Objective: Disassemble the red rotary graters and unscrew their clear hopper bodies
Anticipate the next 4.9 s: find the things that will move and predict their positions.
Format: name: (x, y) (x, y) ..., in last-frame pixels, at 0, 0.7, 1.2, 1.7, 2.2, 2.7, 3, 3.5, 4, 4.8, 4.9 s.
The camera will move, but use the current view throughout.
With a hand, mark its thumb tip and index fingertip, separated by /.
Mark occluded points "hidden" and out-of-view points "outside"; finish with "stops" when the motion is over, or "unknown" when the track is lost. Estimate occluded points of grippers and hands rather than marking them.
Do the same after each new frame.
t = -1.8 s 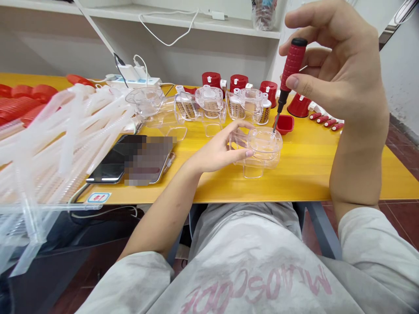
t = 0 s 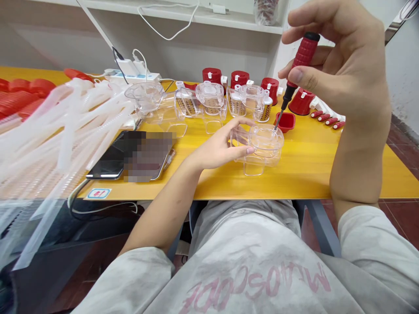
right hand: (284, 83)/(287, 26) (280, 92)/(296, 10) (290, 84)/(306, 3) (297, 81)/(308, 1) (298, 81)/outside (293, 81)/outside (297, 81)/outside (298, 78)/outside (296, 82)/outside (273, 85)/(275, 36) (276, 83)/(277, 26)

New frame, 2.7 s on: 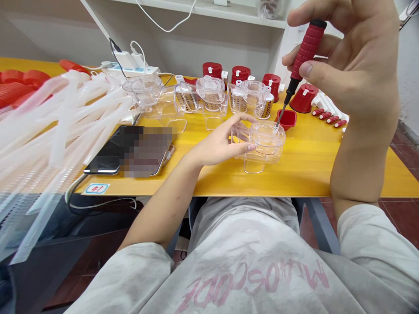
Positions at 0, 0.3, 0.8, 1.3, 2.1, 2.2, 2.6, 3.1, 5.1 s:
right hand: (298, 75)/outside (302, 75)/outside (303, 72)/outside (301, 76)/outside (278, 78)/(281, 26) (281, 76)/(284, 14) (277, 83)/(284, 23) (290, 78)/(293, 14) (294, 91)/(291, 35)

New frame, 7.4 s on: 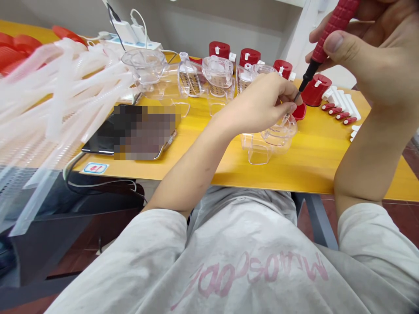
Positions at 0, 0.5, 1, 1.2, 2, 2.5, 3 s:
right hand: (319, 53)/outside (327, 52)/outside (322, 56)/outside (330, 48)/(350, 1) (325, 48)/outside (323, 55)/outside (331, 59)/outside

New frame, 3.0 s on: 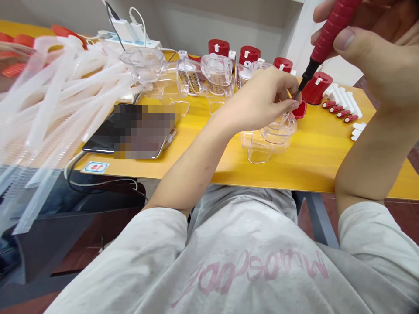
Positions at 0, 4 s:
left hand: (293, 105)/(292, 112) (288, 66)/(286, 79)

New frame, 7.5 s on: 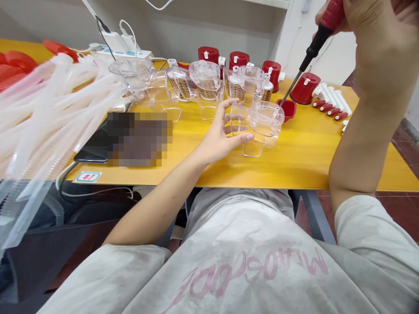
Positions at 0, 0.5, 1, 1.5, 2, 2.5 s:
left hand: (255, 139)/(239, 100) (252, 141)/(231, 102) (252, 160)/(242, 129) (251, 156)/(241, 138) stops

